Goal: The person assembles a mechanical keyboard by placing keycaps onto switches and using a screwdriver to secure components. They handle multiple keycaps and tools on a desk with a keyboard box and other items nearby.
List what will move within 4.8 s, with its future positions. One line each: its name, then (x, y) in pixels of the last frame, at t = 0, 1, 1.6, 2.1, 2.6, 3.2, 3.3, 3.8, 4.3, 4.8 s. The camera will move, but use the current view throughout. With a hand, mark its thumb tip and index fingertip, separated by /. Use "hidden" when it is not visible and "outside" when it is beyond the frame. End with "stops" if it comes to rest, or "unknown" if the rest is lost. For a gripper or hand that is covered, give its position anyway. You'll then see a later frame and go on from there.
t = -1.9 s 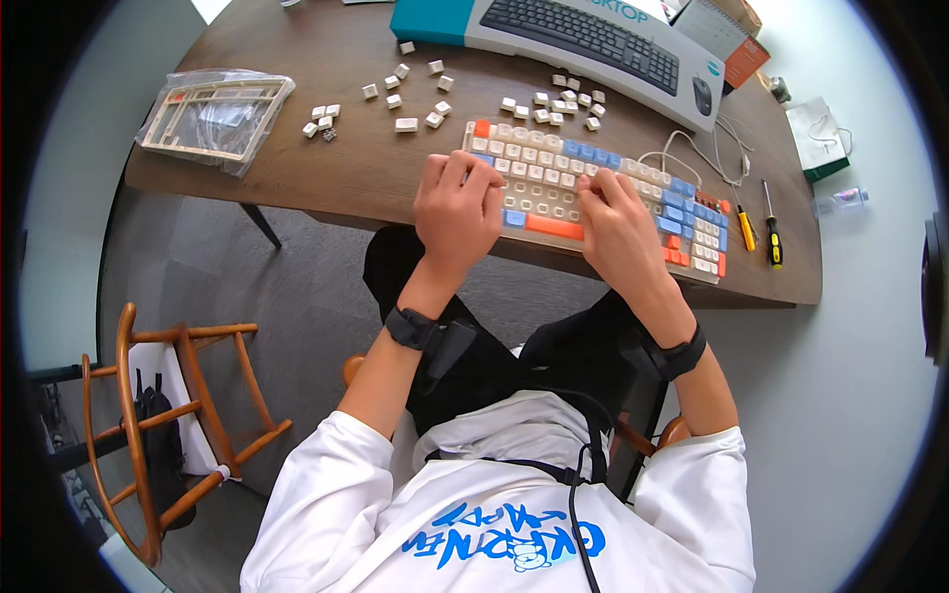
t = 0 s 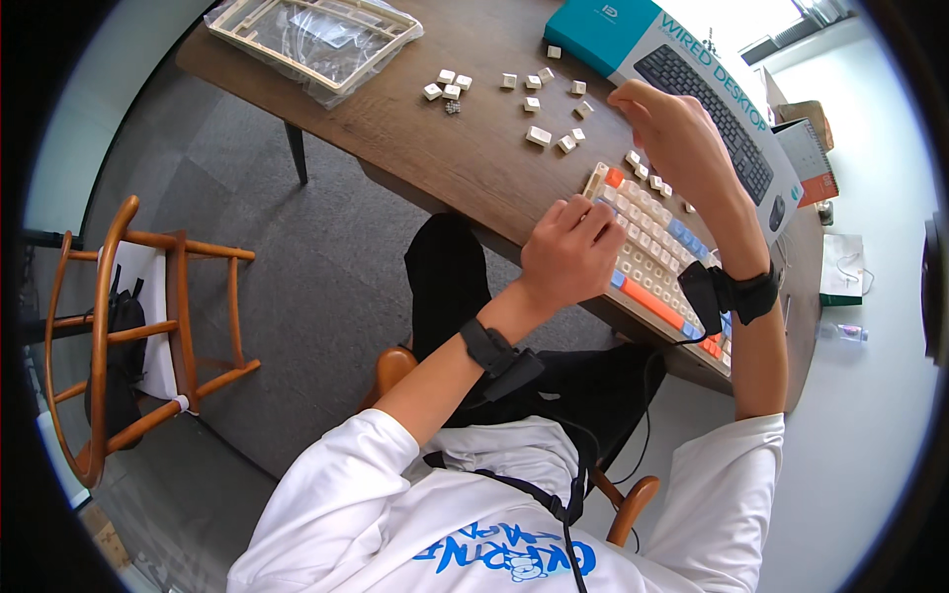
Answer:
white keycap: (691, 180) (691, 180) (691, 180) (691, 180) (678, 178) (708, 226) (698, 251) (674, 266) stops
left hand: (610, 241)/(607, 240) (604, 237)/(607, 239) (592, 228)/(599, 237) (591, 229)/(595, 236) (591, 233)/(593, 239) (591, 229)/(594, 235) stops
right hand: (634, 125)/(621, 114) (646, 326)/(663, 292) (608, 332)/(634, 298) (718, 217)/(717, 203) (682, 185)/(679, 178) (703, 228)/(713, 225) (691, 254)/(705, 249) (670, 272)/(677, 268) stops

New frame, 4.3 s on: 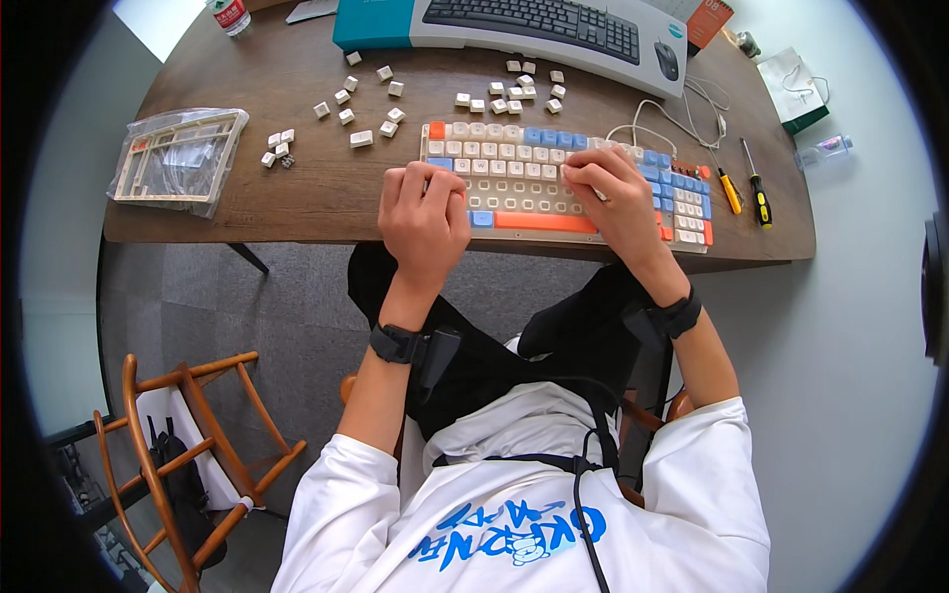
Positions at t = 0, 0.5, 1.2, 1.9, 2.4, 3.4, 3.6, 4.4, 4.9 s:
white keycap: (553, 105) (553, 105) (553, 105) (553, 105) (553, 105) (553, 105) (553, 112) (595, 167) (582, 173)
right hand: (568, 179)/(573, 175) (568, 177)/(574, 175) (572, 182)/(574, 175) (571, 183)/(577, 182) (573, 118)/(567, 100) (560, 112)/(558, 99) (552, 116)/(556, 106) (597, 174)/(595, 163) (583, 179)/(581, 171)

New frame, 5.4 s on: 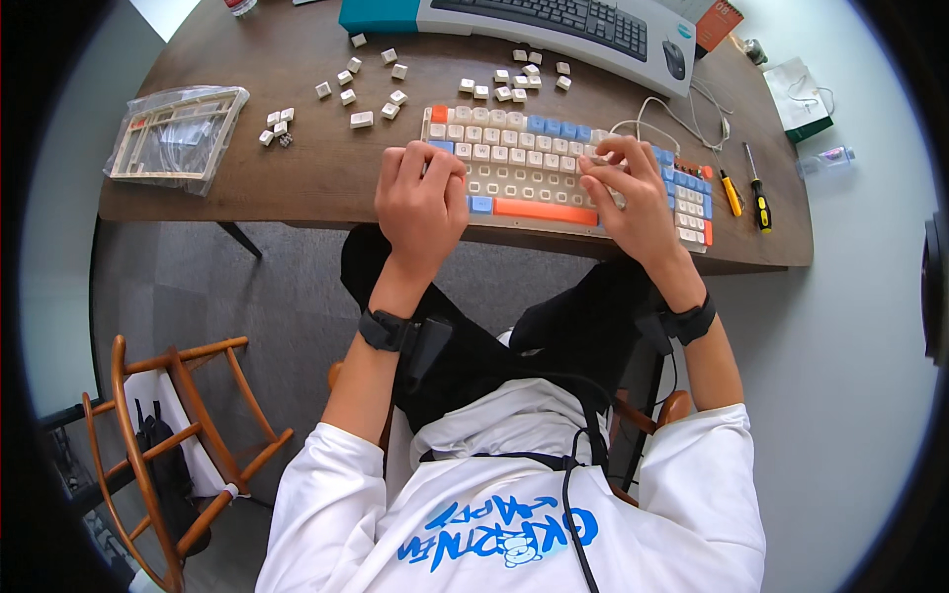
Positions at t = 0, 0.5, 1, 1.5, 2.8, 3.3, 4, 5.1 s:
small yellow screwdriver: (731, 193) (731, 193) (731, 193) (731, 193) (647, 208) (620, 179) (591, 217) (599, 214)
left hand: (450, 168)/(457, 173) (445, 165)/(457, 173) (454, 169)/(460, 174) (437, 167)/(449, 175) (564, 167)/(577, 154) (567, 163)/(575, 156) (570, 164)/(580, 155) (568, 164)/(567, 154)
right hand: (585, 178)/(582, 167) (594, 165)/(584, 151) (587, 173)/(586, 141) (589, 168)/(589, 151) (648, 206)/(647, 200) (623, 165)/(630, 175) (584, 239)/(597, 206) (593, 233)/(601, 203)

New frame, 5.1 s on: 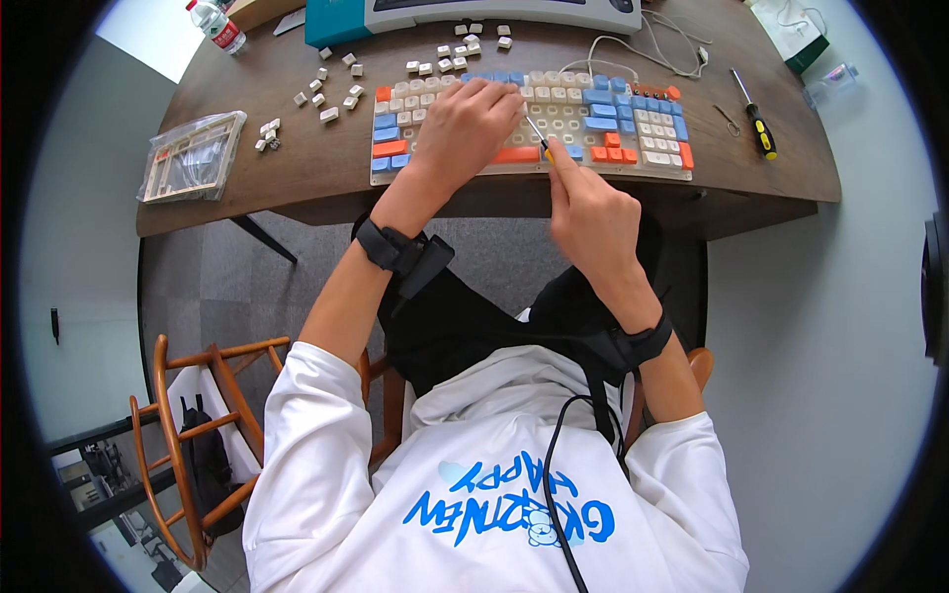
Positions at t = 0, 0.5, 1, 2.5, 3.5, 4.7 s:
small yellow screwdriver: (546, 150) (543, 153) (541, 153) (609, 156) (629, 163) (633, 165)
left hand: (517, 113)/(513, 104) (517, 111)/(513, 103) (508, 115)/(513, 99) (519, 117)/(532, 95) (523, 113)/(521, 98) (496, 121)/(507, 96)
right hand: (551, 172)/(551, 141) (552, 177)/(548, 139) (549, 180)/(546, 143) (604, 167)/(609, 136) (626, 175)/(630, 146) (627, 177)/(633, 148)

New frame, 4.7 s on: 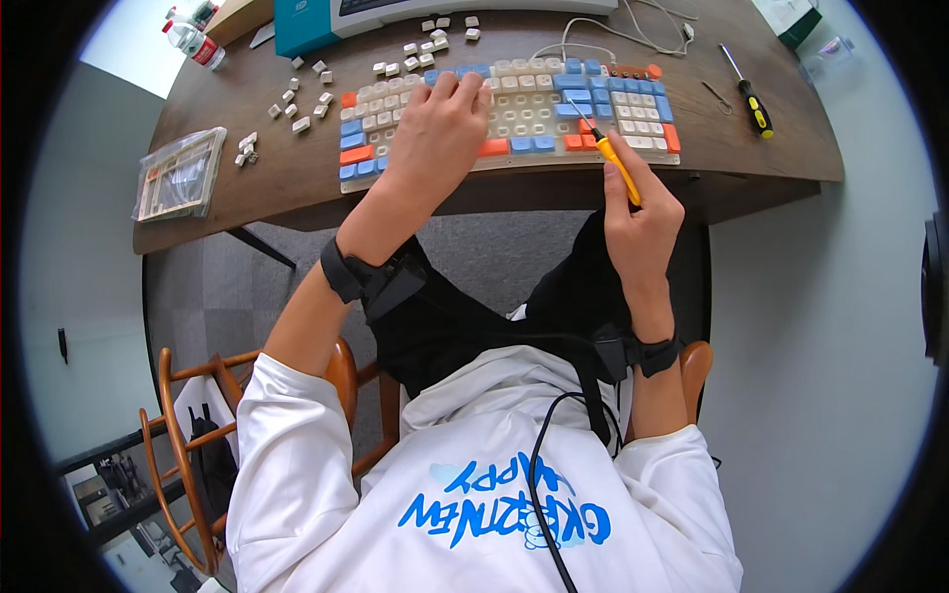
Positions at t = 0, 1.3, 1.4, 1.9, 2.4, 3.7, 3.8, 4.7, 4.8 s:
small yellow screwdriver: (608, 151) (707, 101) (704, 98) (706, 96) (707, 103) stops
white keycap: (426, 59) hidden hidden (503, 89) (522, 97) (397, 78) (397, 79) (507, 105) hidden
left hand: (467, 116)/(477, 89) (427, 62)/(424, 56) (431, 57)/(424, 50) (510, 98)/(501, 82) (525, 103)/(516, 89) (396, 87)/(387, 76) (397, 88)/(386, 76) (506, 113)/(500, 104) (507, 111)/(499, 105)
right hand: (606, 165)/(611, 133) (705, 122)/(699, 96) (704, 122)/(698, 96) (703, 109)/(695, 86) (703, 108)/(697, 86) (707, 111)/(701, 89) stops

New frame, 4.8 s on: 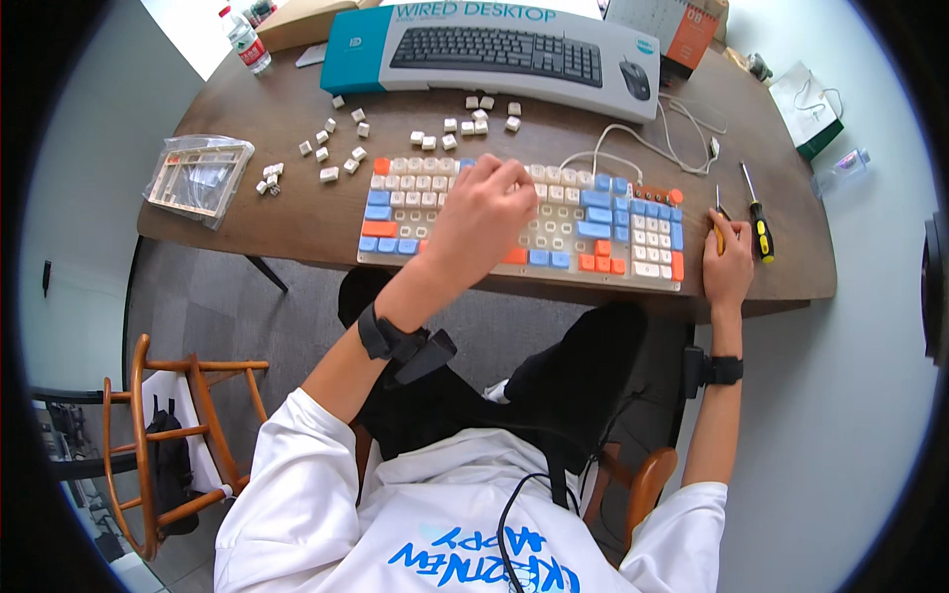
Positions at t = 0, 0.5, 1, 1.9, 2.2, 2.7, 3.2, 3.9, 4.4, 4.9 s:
white keycap: (448, 141) (448, 141) (448, 141) (448, 141) hidden hidden hidden hidden (536, 182) hidden
left hand: (530, 212)/(524, 205) (508, 230)/(533, 200) (503, 238)/(532, 198) (485, 238)/(531, 204) (468, 163)/(479, 132) (456, 139)/(454, 129) (540, 210)/(538, 201) (528, 216)/(540, 203) (528, 218)/(533, 216) (518, 227)/(541, 202)

